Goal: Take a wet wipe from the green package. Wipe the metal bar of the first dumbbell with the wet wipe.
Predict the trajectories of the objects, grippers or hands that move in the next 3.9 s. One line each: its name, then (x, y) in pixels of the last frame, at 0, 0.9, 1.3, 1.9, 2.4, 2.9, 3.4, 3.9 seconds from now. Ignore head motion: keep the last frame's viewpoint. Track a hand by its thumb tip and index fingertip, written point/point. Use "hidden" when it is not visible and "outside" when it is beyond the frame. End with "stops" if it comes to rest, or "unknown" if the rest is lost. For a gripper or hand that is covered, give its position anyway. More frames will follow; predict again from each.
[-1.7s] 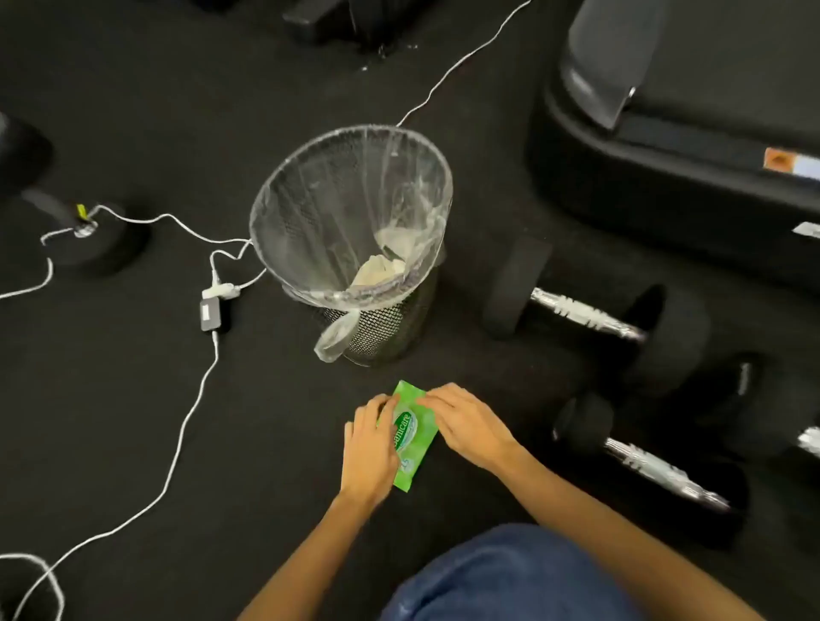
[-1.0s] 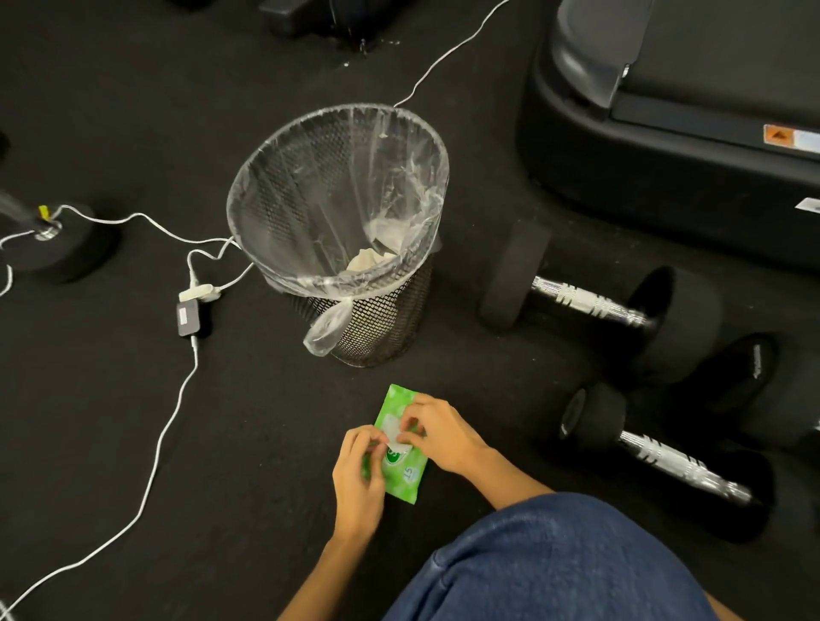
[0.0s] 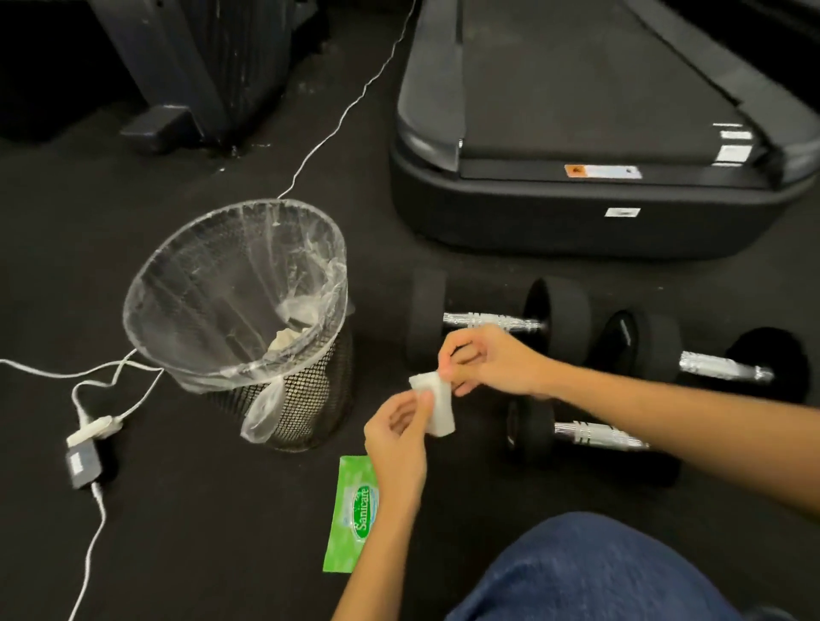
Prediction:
white wet wipe: (434, 402) (477, 326) (490, 273) (465, 320) (467, 316) (469, 315) (468, 314) (453, 315)
left hand: (428, 397)/(426, 395) (473, 341)/(461, 314) (441, 283)/(436, 265) (443, 300)/(435, 274) stops
right hand: (442, 374)/(443, 374) (495, 318)/(471, 322) (499, 267)/(490, 262) (466, 350)/(453, 322) (464, 359)/(453, 334) (463, 334)/(452, 308) (462, 333)/(447, 311) (451, 305)/(453, 321)

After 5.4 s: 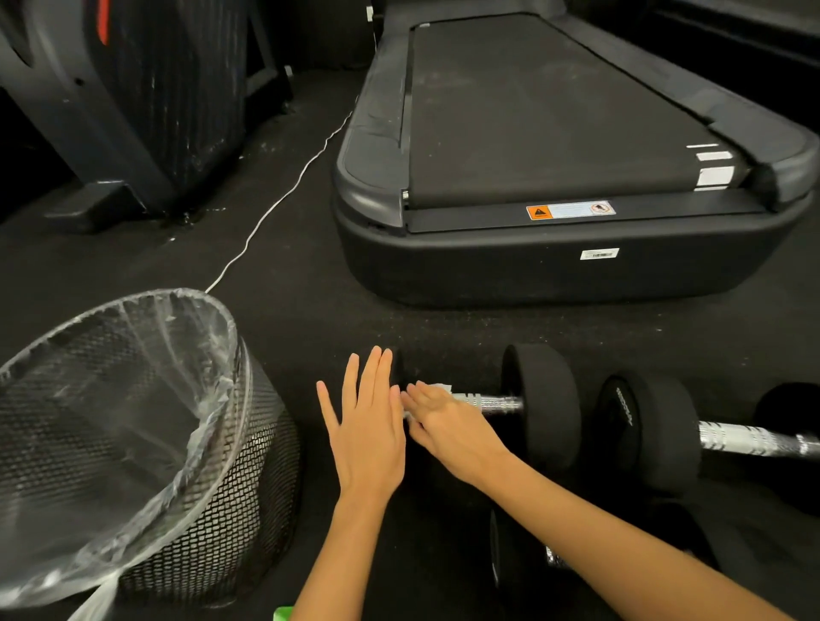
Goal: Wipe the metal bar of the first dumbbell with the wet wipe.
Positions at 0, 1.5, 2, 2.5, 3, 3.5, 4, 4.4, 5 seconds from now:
white wet wipe: (433, 392) (421, 396) (428, 396) (430, 399) (419, 407) (408, 408) (406, 408) (405, 410) (405, 403)
right hand: (408, 416)/(396, 383) (412, 410)/(400, 387) (411, 423)/(399, 386) (422, 425)/(404, 399) (419, 427)/(397, 397) (417, 411)/(403, 386) (415, 412)/(400, 378) (417, 414)/(402, 380) (412, 404)/(404, 379)

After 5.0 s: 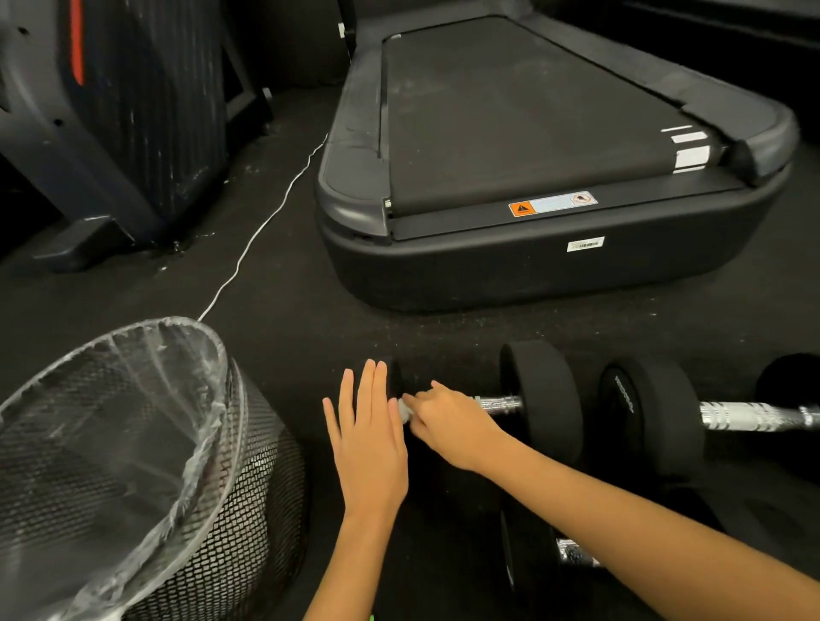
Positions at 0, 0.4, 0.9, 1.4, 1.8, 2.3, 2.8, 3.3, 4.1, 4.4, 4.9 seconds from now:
white wet wipe: (406, 410) (419, 421) (420, 414) (425, 420) (418, 416) (416, 408) (408, 405) (410, 408) (405, 408) (408, 410) (423, 430)
right hand: (413, 410)/(404, 385) (426, 432)/(410, 401) (422, 416)/(413, 399) (414, 415)/(419, 416) (422, 420)/(412, 388) (409, 411)/(409, 395) (405, 402)/(409, 408) (411, 412)/(403, 396) (416, 414)/(406, 397) (424, 415)/(403, 385) (442, 427)/(405, 398)

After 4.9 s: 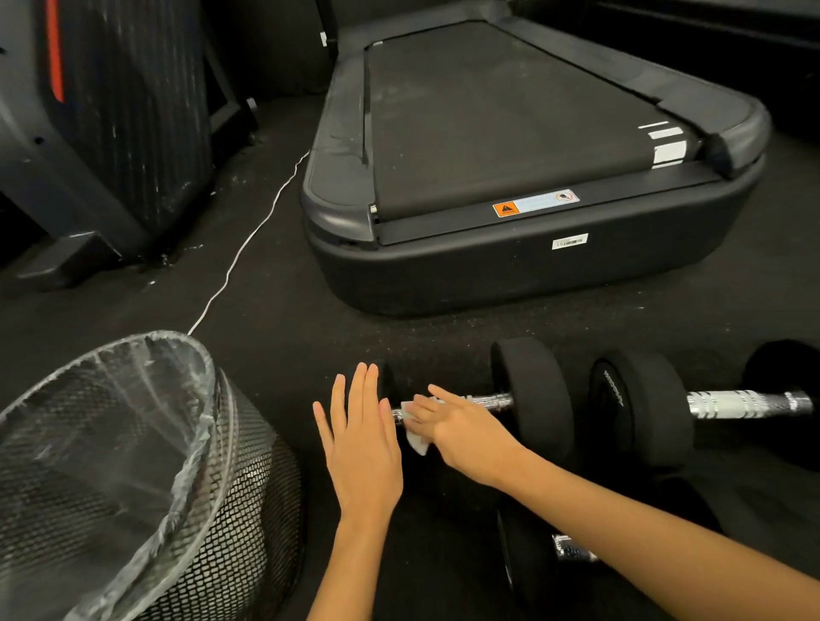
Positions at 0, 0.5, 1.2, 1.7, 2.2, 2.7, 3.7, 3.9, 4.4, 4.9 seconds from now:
white wet wipe: (416, 433) (421, 421) (414, 421) (427, 420) (462, 409) (469, 404) (494, 406) stops
left hand: (380, 407)/(367, 373) (381, 408)/(367, 372) (381, 405)/(369, 370) (380, 402)/(370, 368) (444, 434)/(467, 388) (453, 411)/(463, 388) (469, 437)/(491, 390) (468, 435)/(490, 387) (477, 412)/(492, 391) (488, 413)/(493, 386)
right hand: (436, 429)/(398, 402) (439, 420)/(412, 390) (435, 422)/(414, 390) (447, 421)/(419, 379) (522, 375)/(538, 331) (508, 382)/(525, 335) stops

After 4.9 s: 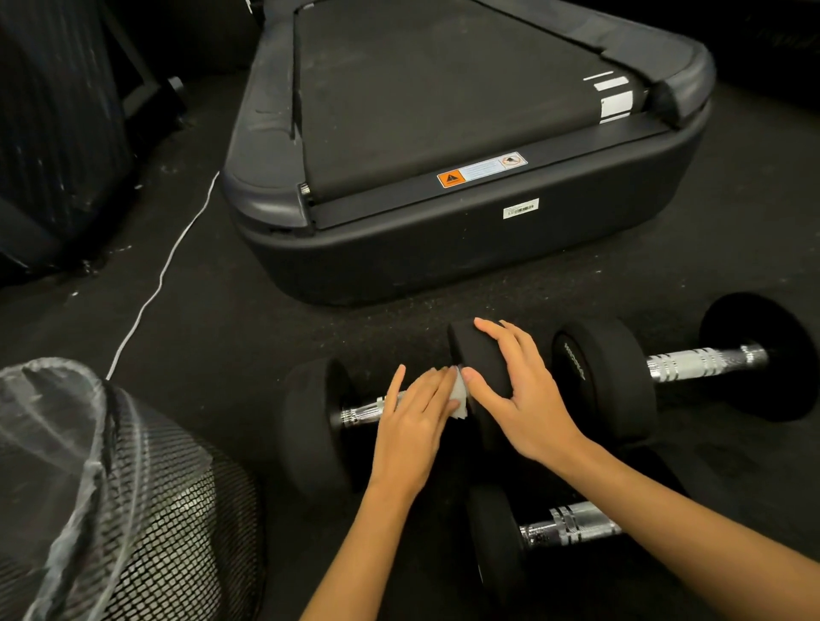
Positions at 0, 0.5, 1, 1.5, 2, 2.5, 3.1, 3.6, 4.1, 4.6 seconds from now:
white wet wipe: (457, 393) (457, 393) (458, 392) (436, 399) (435, 400) (458, 397) (416, 392) (424, 401) (458, 394) (460, 394)
left hand: (449, 402)/(452, 372) (444, 396)/(447, 367) (448, 400)/(447, 373) (418, 416)/(423, 377) (429, 419)/(434, 376) (444, 412)/(453, 377) (401, 411)/(408, 373) (403, 419)/(415, 382) (449, 405)/(446, 378) (445, 402)/(448, 378)

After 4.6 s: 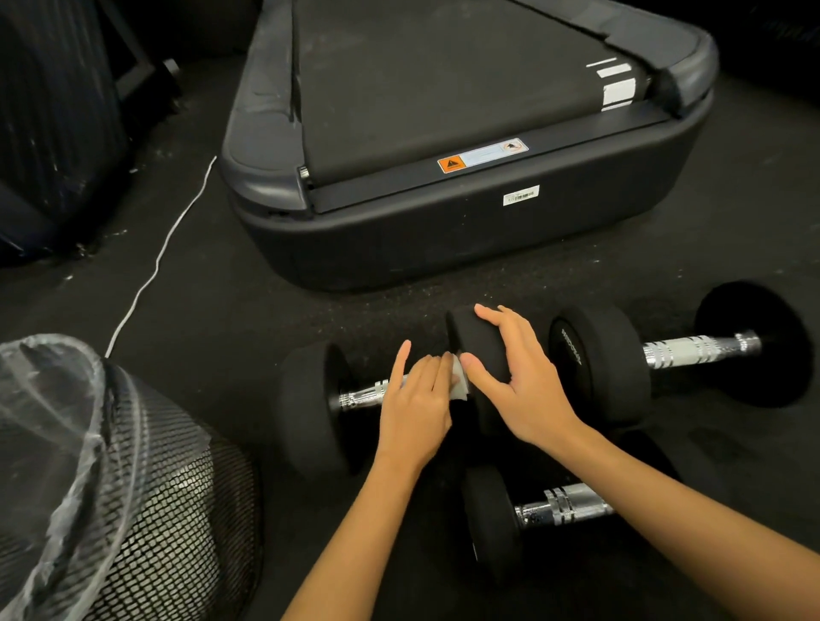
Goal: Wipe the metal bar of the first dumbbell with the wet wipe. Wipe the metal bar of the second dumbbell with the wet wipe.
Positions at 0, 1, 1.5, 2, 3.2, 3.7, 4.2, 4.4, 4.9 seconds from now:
white wet wipe: (457, 379) (454, 379) (447, 384) (438, 381) (439, 420) (582, 478) (569, 483) (561, 493) (541, 516)
left hand: (442, 387)/(445, 363) (447, 369)/(451, 357) (441, 387)/(451, 352) (438, 367)/(446, 349) (427, 428)/(446, 401) (574, 476)/(579, 426) (497, 481)/(498, 450) (492, 480)/(500, 453) (492, 485)/(492, 454)
right hand: (465, 354)/(478, 306) (465, 352)/(478, 304) (466, 350)/(478, 304) (467, 351)/(479, 305) (468, 358)/(482, 303) (582, 474)/(548, 483) (577, 489)/(554, 460) (534, 521)/(506, 487) (563, 524)/(528, 493)

